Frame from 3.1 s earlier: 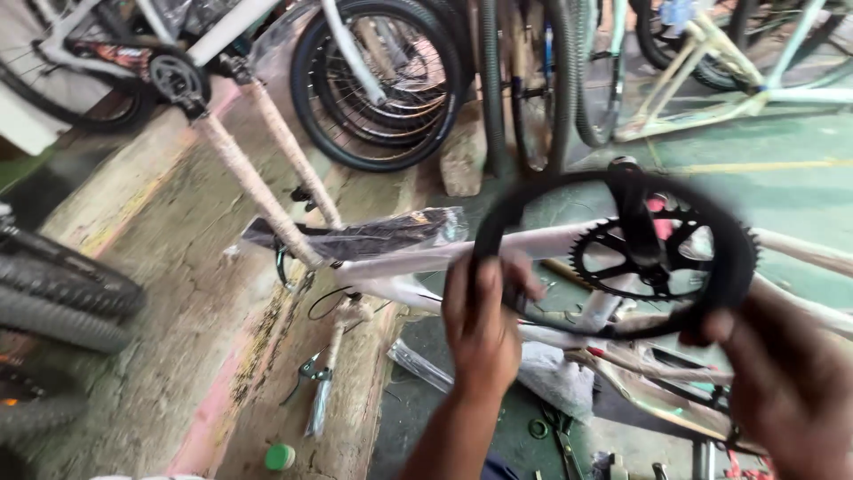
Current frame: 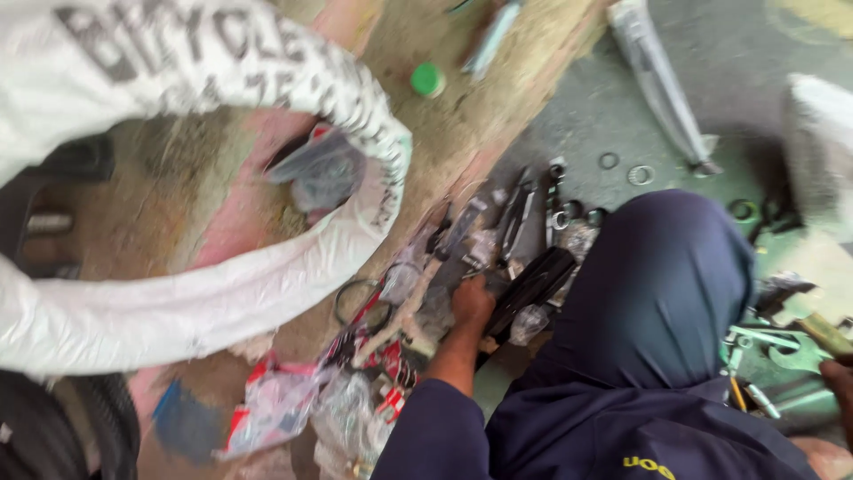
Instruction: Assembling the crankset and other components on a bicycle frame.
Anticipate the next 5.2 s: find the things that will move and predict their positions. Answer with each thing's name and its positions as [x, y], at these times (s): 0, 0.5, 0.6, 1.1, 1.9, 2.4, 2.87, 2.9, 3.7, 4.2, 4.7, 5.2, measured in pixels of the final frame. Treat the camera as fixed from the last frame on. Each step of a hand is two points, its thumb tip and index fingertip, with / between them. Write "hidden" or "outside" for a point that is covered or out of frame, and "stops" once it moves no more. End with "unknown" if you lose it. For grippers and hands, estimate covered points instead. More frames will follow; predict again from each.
left hand: [488, 292]/[482, 283] [553, 260]/[549, 255] [687, 304]/[690, 289] outside outside outside outside outside outside outside outside outside
right hand: [819, 361]/[826, 366] [781, 388]/[768, 361] [799, 382]/[768, 347] [798, 399]/[785, 377] outside outside outside outside unknown

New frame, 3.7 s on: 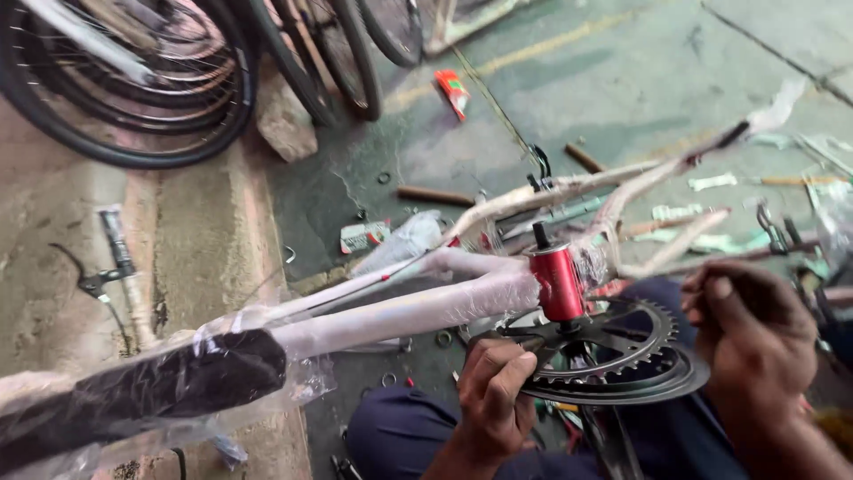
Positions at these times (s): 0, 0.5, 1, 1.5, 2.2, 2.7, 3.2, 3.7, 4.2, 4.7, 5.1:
black plastic chainring guard: [613, 373] [622, 403] [585, 392] [615, 430] [608, 417] [607, 421] [605, 415] [607, 402] [606, 401] stops
black chainring with crank arm: [584, 341] [610, 371] [611, 375] [610, 383] [614, 393] [610, 394] [606, 387] [609, 376] [606, 373] stops
white plastic-wrapped bicycle frame: [426, 309] [444, 331] stops
left hand: [539, 372]/[529, 356] [557, 388]/[546, 370] [526, 403]/[503, 368] [516, 401]/[502, 383] [507, 400]/[495, 380] [510, 398]/[493, 384] [506, 396]/[492, 383] [510, 393]/[498, 382] [510, 389]/[497, 380] [509, 387]/[495, 379] [506, 386]/[490, 376]
right hand: [719, 286]/[713, 277] [732, 325]/[727, 324] [740, 351]/[747, 353] [751, 327]/[747, 318] [686, 413]/[671, 395] [629, 422]/[613, 419] [623, 416]/[607, 412] [617, 403]/[613, 400] [615, 405]/[610, 401] [618, 400]/[608, 396] [612, 410]/[615, 403]

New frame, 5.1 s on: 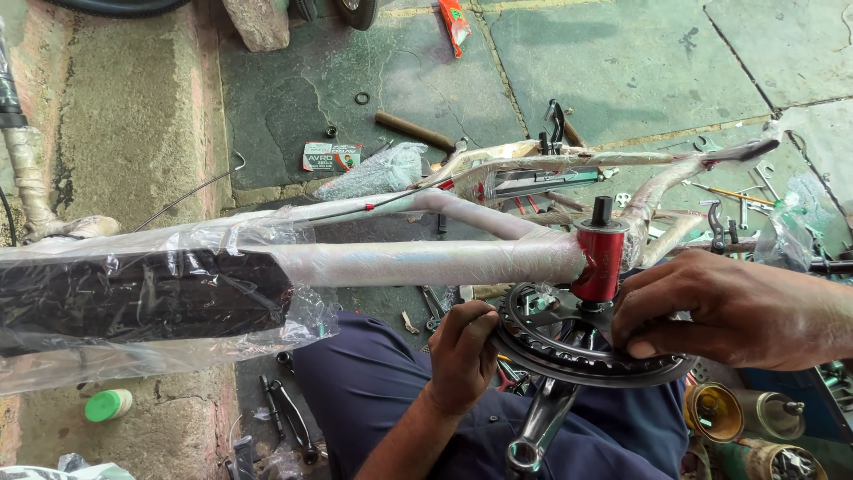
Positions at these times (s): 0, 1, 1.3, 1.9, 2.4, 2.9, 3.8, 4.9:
black chainring with crank arm: [593, 328] [596, 328] [594, 329] [594, 331] [594, 327] [597, 328] [589, 339] [573, 335]
left hand: [506, 328]/[494, 315] [509, 324]/[496, 314] [508, 325]/[496, 315] [503, 324]/[496, 312] [507, 322]/[493, 314] [525, 331]/[504, 309] [541, 355]/[540, 334] [541, 354]/[546, 326]
right hand: [632, 356]/[627, 352] [641, 359]/[624, 346] [634, 361]/[631, 354] [630, 361]/[624, 351] [639, 331]/[606, 321] [576, 326]/[557, 307] [588, 340]/[574, 329] [606, 344]/[593, 324]

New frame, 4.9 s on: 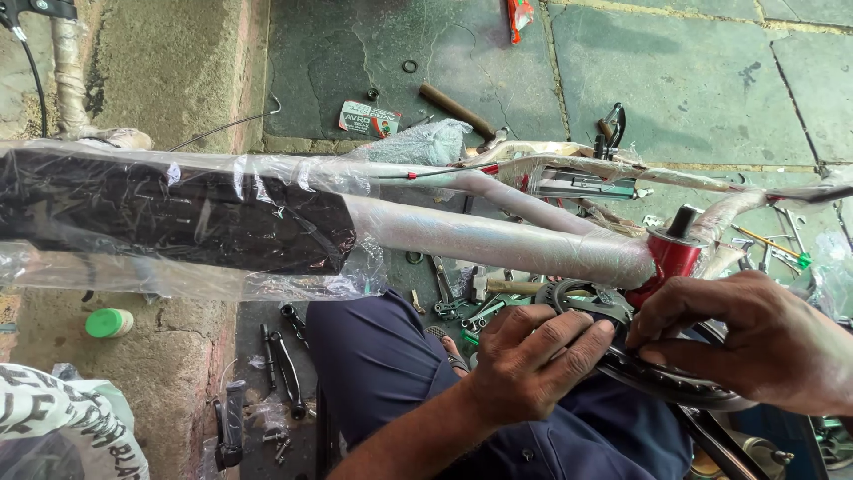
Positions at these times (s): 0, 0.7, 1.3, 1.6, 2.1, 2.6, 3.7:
right hand: [655, 360]/[644, 337] [652, 364]/[643, 350] [642, 360]/[640, 350] [641, 362]/[626, 346] [659, 363]/[641, 349] [643, 357]/[643, 343] [689, 329]/[672, 306]

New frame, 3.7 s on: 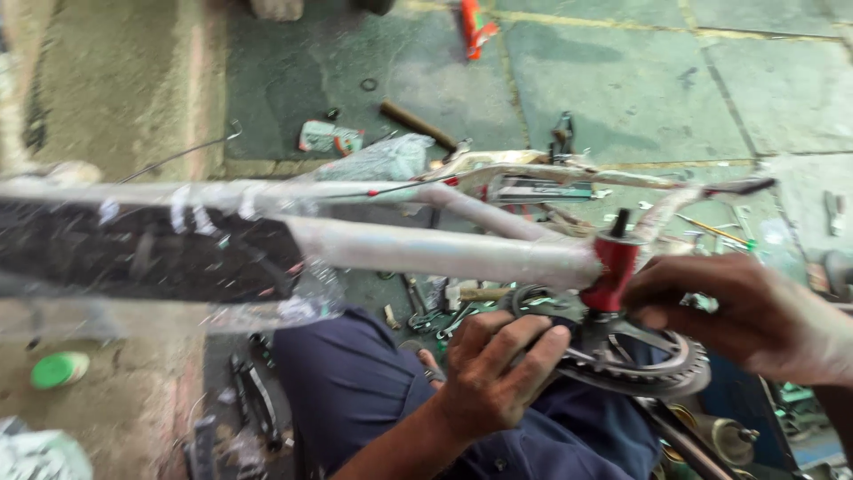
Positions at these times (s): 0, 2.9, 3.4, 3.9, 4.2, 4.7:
left hand: [558, 351]/[563, 332] [237, 428]/[235, 428] [265, 442]/[258, 441] [634, 428]/[595, 407] [595, 358]/[572, 336] [536, 326]/[540, 285]

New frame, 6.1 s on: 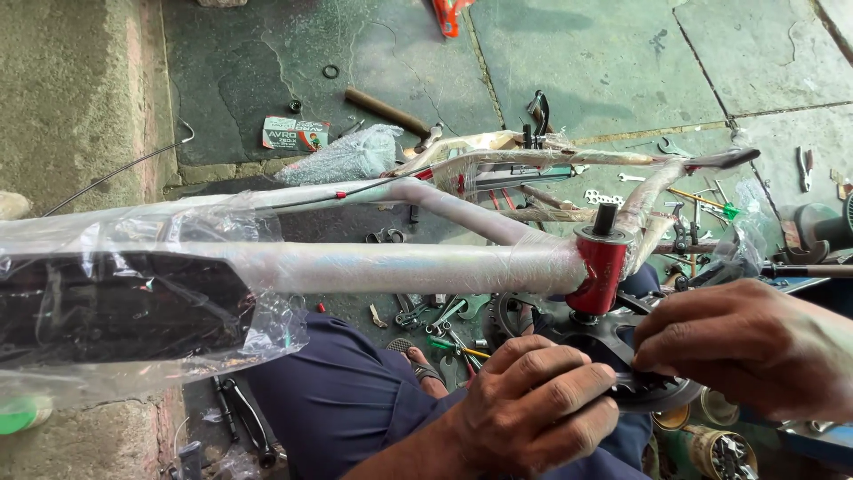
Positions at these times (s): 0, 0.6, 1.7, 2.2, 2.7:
black plastic chainring guard: [602, 365] [596, 360] [597, 360] [596, 359] [586, 354]
right hand: [669, 374]/[643, 365] [658, 369]/[637, 359] [675, 384]/[638, 371] [675, 381]/[637, 365] [658, 373]/[626, 361]

